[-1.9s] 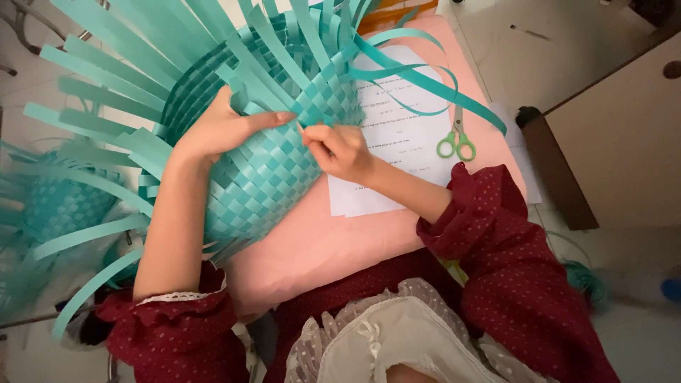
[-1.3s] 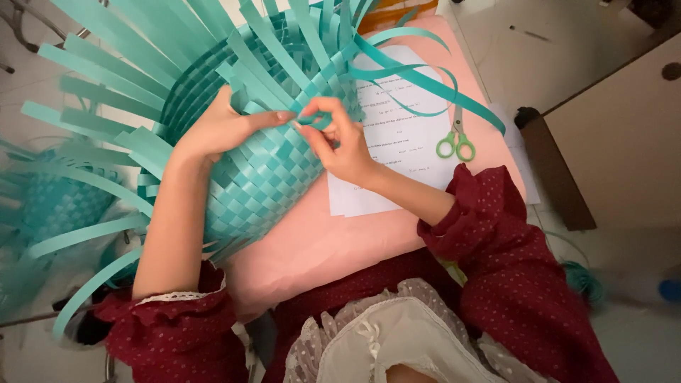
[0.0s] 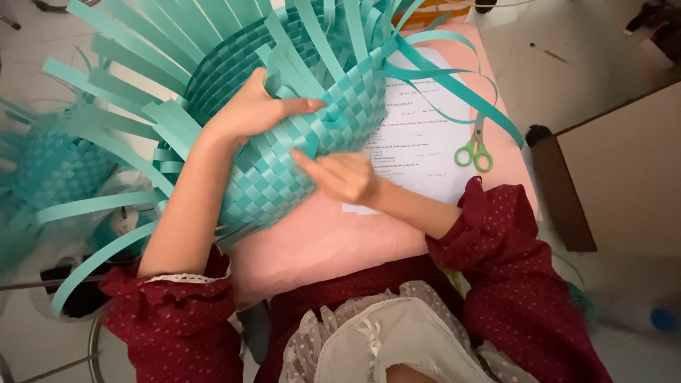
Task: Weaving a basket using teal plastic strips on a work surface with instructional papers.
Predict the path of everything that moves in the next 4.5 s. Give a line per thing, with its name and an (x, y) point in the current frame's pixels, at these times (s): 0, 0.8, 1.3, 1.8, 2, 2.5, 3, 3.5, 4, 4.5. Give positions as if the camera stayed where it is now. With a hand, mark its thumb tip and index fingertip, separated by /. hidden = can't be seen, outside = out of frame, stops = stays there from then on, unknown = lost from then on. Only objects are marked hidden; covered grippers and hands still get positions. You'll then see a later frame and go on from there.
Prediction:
dark teal plastic weaving strip: (310, 146) (283, 184) (339, 113) (333, 131) (345, 111) (337, 104) (323, 102) (328, 106) (331, 108) (330, 116)
left hand: (322, 105)/(290, 87) (324, 96)/(282, 74) (328, 78)/(319, 73) (329, 77)/(319, 66) (330, 78)/(316, 66) (325, 77)/(318, 66) (324, 78)/(317, 70) (327, 81)/(314, 71) (326, 80)/(301, 65) (326, 79)/(317, 70)
right hand: (297, 167)/(295, 154) (287, 200)/(275, 187) (348, 107)/(349, 105) (319, 164)/(320, 138) (322, 135)/(335, 125) (325, 111)/(344, 124) (314, 116)/(330, 113) (327, 114)/(332, 104) (329, 115)/(333, 105) (287, 176)/(300, 131)

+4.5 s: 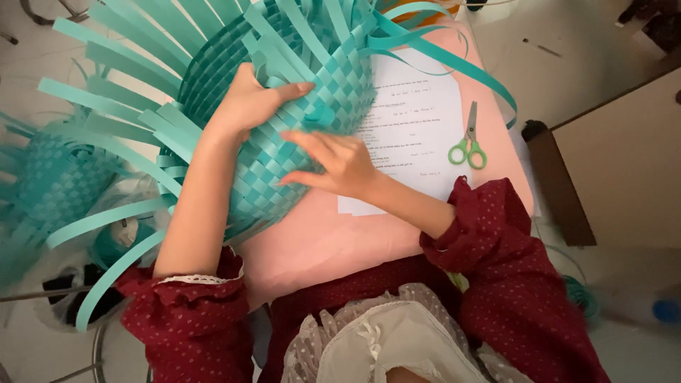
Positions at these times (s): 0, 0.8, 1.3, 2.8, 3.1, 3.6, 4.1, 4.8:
dark teal plastic weaving strip: (317, 119) (276, 169) (267, 185) (305, 138) (313, 153) (304, 142) (304, 140) (311, 145)
left hand: (312, 84)/(303, 74) (315, 81)/(271, 68) (313, 83)/(268, 71) (312, 82)/(271, 70) (314, 82)/(271, 69) (315, 81)/(268, 71) (315, 83)/(303, 73) (314, 82)/(278, 70)
right hand: (277, 180)/(288, 135) (295, 189)/(280, 162) (283, 186)/(276, 165) (327, 131)/(309, 127) (306, 166)/(306, 147) (302, 145)/(319, 147) (293, 145)/(298, 137) (302, 156)/(308, 140)

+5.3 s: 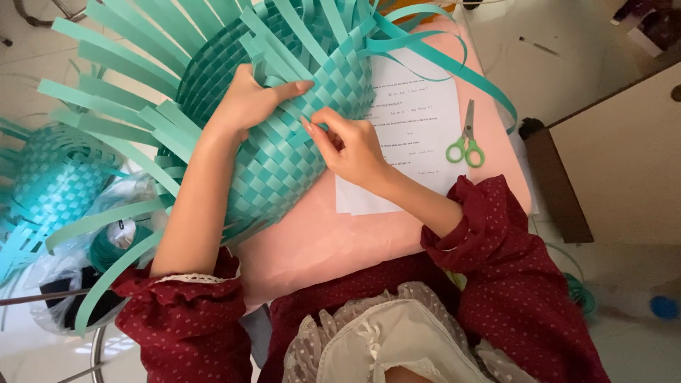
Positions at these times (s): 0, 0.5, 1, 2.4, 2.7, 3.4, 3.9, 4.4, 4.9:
large teal woven basket: (271, 109) (270, 109) (271, 110) (273, 103) (269, 103) (267, 101) (265, 94) (268, 99) (268, 100)
dark teal plastic weaving strip: (303, 133) (302, 140) (282, 152) (267, 182) (271, 179) (284, 218) (271, 266) (305, 158) (306, 166)
left hand: (310, 83)/(276, 72) (309, 85)/(303, 75) (311, 86)/(304, 75) (251, 224)/(195, 119) (206, 207)/(181, 203) (273, 202)/(277, 179) (280, 189)/(282, 182) (268, 174)/(276, 180) (273, 174)/(281, 179)
right hand: (312, 126)/(316, 134) (294, 151)/(304, 136) (275, 153)/(292, 158) (271, 196)/(266, 172) (273, 182)/(275, 171) (290, 201)/(296, 185) (279, 243)/(274, 230) (311, 161)/(323, 159) (314, 169)/(324, 175)

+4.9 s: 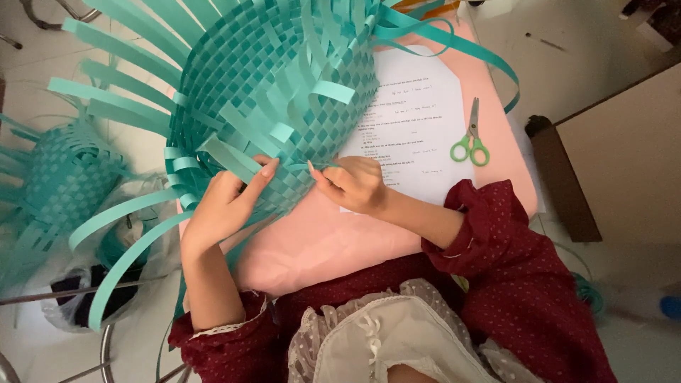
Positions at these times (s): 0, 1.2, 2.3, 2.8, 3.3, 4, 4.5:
dark teal plastic weaving strip: (309, 167) (335, 171) (329, 151) (324, 153) (310, 140) (307, 159) (300, 181)
right hand: (316, 170)/(327, 176) (317, 173)/(326, 181) (312, 162)/(319, 165) (316, 162)/(308, 156) (317, 140)/(308, 127) (305, 163)/(308, 151) (294, 197)/(287, 179)

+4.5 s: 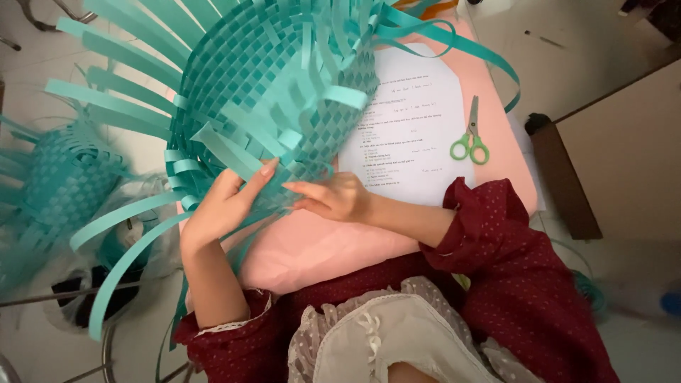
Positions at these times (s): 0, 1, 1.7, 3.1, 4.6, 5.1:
large teal woven basket: (269, 101) (267, 101) (274, 95) (228, 85) stops
dark teal plastic weaving strip: (298, 181) (273, 214) (256, 220) hidden (283, 116) (282, 118)
left hand: (266, 173)/(278, 184) (273, 149)/(251, 213) (269, 170)/(280, 157) (240, 186)/(230, 166) (269, 120)/(210, 128) (270, 120)/(214, 130)
right hand: (293, 197)/(286, 179) (285, 225)/(266, 220) (272, 233)/(259, 214) (260, 210)/(258, 186) (290, 107)/(310, 124) (284, 112)/(313, 119)

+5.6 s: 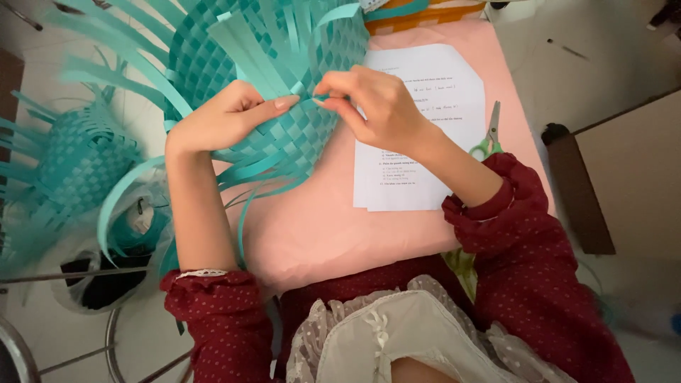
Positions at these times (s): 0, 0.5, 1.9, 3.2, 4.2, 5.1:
large teal woven basket: (266, 72) (271, 72) (287, 75) stops
dark teal plastic weaving strip: (317, 98) (320, 108) (304, 138) (310, 154) (314, 117) (311, 114)
left hand: (292, 107)/(236, 116) (296, 111)/(239, 135) (307, 97)/(260, 132) (308, 98)/(260, 131) (312, 96)/(261, 120) (305, 91)/(254, 113)
right hand: (327, 95)/(323, 90) (313, 108)/(311, 96) (303, 151)/(311, 130) (303, 163)/(331, 154) (309, 128)/(339, 134) (320, 122)/(338, 127)

